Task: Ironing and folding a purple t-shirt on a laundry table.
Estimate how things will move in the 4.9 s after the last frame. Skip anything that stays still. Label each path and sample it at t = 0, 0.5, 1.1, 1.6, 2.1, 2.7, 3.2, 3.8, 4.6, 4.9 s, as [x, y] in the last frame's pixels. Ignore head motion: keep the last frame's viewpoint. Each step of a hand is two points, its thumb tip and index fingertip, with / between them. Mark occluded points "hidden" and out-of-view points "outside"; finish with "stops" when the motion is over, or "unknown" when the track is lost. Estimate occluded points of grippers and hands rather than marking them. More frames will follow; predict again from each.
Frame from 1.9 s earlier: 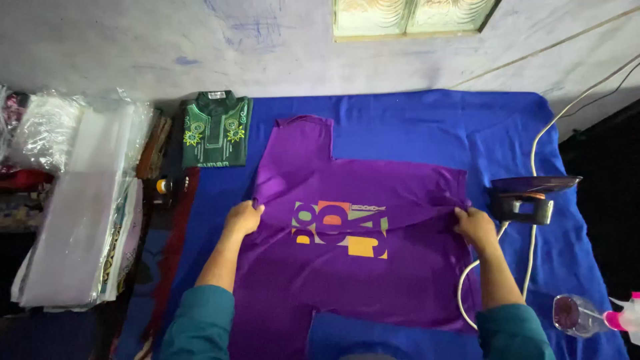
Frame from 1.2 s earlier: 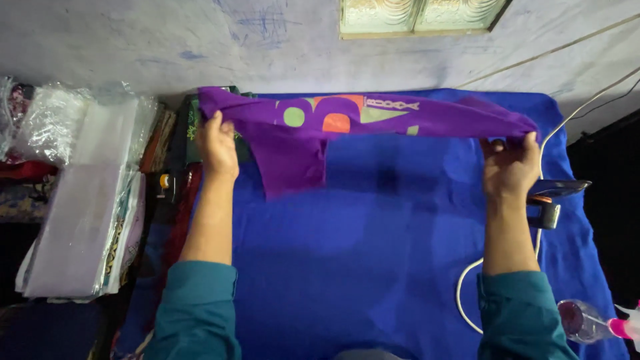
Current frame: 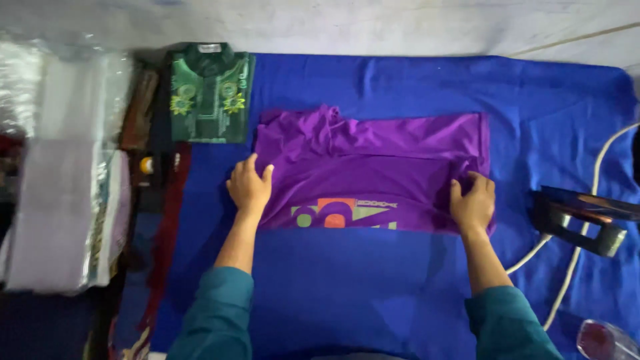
purple t-shirt: [368, 175] [360, 175] [344, 166] [349, 217] [344, 221] [365, 236] [359, 234] [343, 229] [345, 220] [337, 232]
left hand: [270, 166]/[254, 155] [261, 152]/[245, 152] [248, 172]/[248, 175] [227, 261]/[237, 254] [247, 302]/[242, 299] [283, 326]/[287, 328] [257, 290]/[236, 287] [229, 239]/[209, 227] [282, 129]/[279, 119] [284, 165]/[281, 162]
right hand: [455, 181]/[471, 173] [450, 166]/[467, 158] [452, 203]/[458, 202] [452, 299]/[454, 294] [453, 322]/[460, 319] [401, 325]/[405, 316] [467, 281]/[492, 271] [448, 251]/[469, 242] [428, 145]/[430, 124] [432, 163]/[432, 156]

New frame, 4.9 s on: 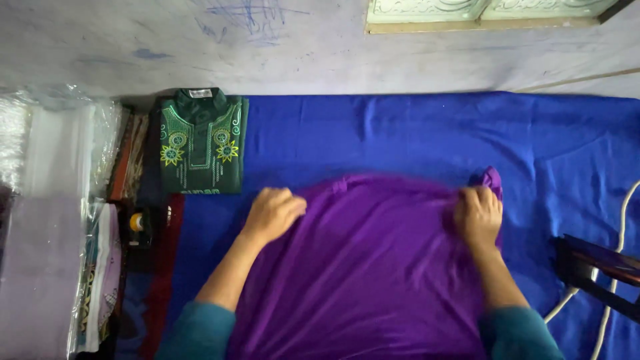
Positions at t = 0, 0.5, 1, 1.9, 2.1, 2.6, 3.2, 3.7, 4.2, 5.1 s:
purple t-shirt: [365, 280] [369, 290] [368, 288] [370, 271] [369, 260] [377, 261] [376, 260] [372, 262] [357, 265] [365, 268]
left hand: [304, 211]/[301, 207] [319, 194]/[316, 189] [315, 171]/[310, 168] [284, 155]/[246, 136] [275, 140]/[256, 133] [336, 171]/[341, 154] [326, 154]/[321, 148] [321, 217]/[309, 189] [326, 251]/[313, 225] [323, 346]/[304, 319]
right hand: [461, 198]/[461, 191] [465, 218]/[466, 208] [465, 216]/[465, 206] [473, 170]/[489, 161] [497, 158]/[507, 162] [494, 167]/[498, 157] [496, 158]/[504, 155] [475, 189]/[489, 173] [459, 240]/[465, 239] [478, 338]/[495, 320]

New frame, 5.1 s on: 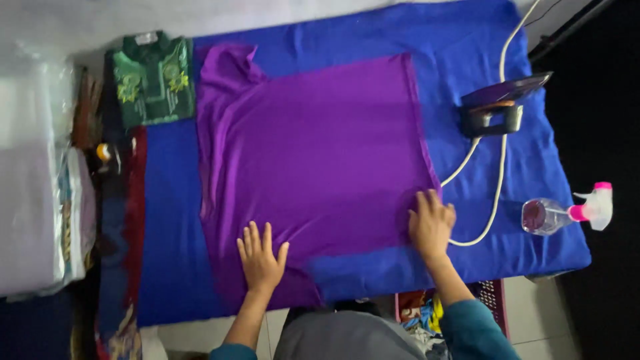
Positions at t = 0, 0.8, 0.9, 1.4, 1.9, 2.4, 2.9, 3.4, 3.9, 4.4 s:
purple t-shirt: [312, 170] [324, 181] [323, 178] [318, 180] [312, 174] [322, 174] [328, 170] [321, 168] [320, 170] [313, 173]
left hand: [286, 244]/[266, 223] [320, 272]/[317, 267] [319, 271]/[316, 266] [319, 268]/[315, 263] [321, 269]/[318, 268] [320, 245]/[312, 231] [213, 184]/[203, 177] [197, 147]/[195, 153] [198, 126]/[191, 129] [211, 167]/[193, 151]
right hand: [412, 212]/[421, 193] [454, 244]/[461, 226] [472, 246]/[469, 239] [440, 232]/[453, 229] [435, 213]/[446, 212] [403, 207]/[410, 192] [335, 181]/[341, 163] [338, 183]/[345, 165] stops

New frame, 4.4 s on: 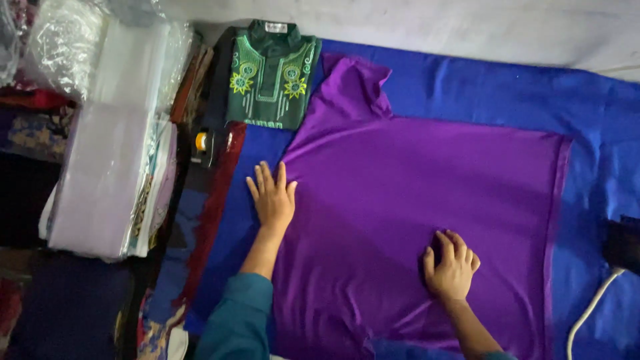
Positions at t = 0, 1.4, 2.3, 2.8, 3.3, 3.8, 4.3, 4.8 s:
purple t-shirt: [410, 230] [429, 290] [452, 298] [445, 279] [445, 258] stops
clothes iron with white cord: [624, 244] [624, 244] [624, 244] [624, 244] [639, 232] [560, 263] [470, 262] [516, 272]
left hand: [301, 185]/[289, 164] [292, 312]/[274, 316] [355, 315]/[341, 286] [384, 302]/[373, 268] [387, 303]/[374, 269] [364, 270]/[356, 247] [353, 250]/[342, 222] [356, 260]/[344, 233]
right hand: [429, 249]/[441, 233] [369, 354]/[377, 342] [496, 328]/[513, 310] [483, 288]/[507, 273] [622, 243]/[636, 254] [556, 253]/[582, 258] [459, 254]/[479, 257] [506, 252]/[532, 257]

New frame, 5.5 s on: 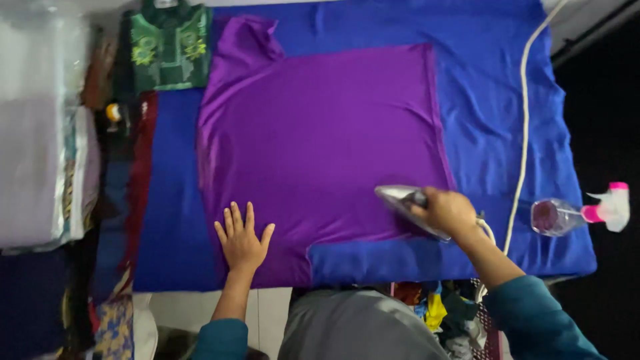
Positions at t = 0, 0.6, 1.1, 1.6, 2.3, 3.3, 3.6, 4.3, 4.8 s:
clothes iron with white cord: [414, 210] [373, 222] [310, 223] [405, 169] [264, 216] [361, 143] [421, 111] [413, 66] [398, 72]
left hand: [272, 224]/[247, 202] [266, 236]/[240, 214] [265, 238]/[236, 215] [264, 237]/[235, 216] [264, 242]/[232, 220] [299, 193]/[280, 169] [298, 191]/[278, 168] [301, 192]/[281, 168] [317, 133]/[306, 111]
right hand: [408, 209]/[424, 198] [379, 218]/[387, 205] [314, 227]/[327, 210] [407, 150]/[423, 154] [281, 215]/[293, 200] [358, 159]/[372, 155] [419, 111]/[437, 117] [408, 83]/[425, 89] [386, 111]/[403, 113]

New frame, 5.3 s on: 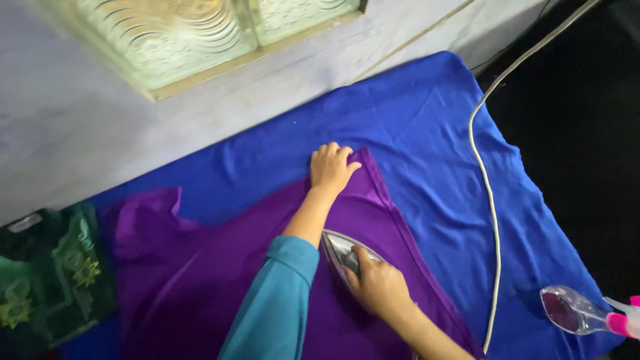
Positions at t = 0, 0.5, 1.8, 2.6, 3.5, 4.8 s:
purple t-shirt: [290, 305] [276, 317] [276, 327] [283, 332] [283, 332] [281, 327]
clothes iron with white cord: [354, 264] [350, 202] [343, 240] [298, 239] [215, 308] [147, 356]
left hand: [359, 164]/[348, 145] [323, 202]/[320, 190] outside/[427, 355] outside/[402, 357] [159, 336]/[132, 327] [129, 344]/[131, 349]
right hand: [345, 269]/[356, 247] [344, 188]/[361, 186] [334, 232]/[347, 217] [294, 231]/[309, 219] [206, 321]/[212, 297] outside/[141, 333]

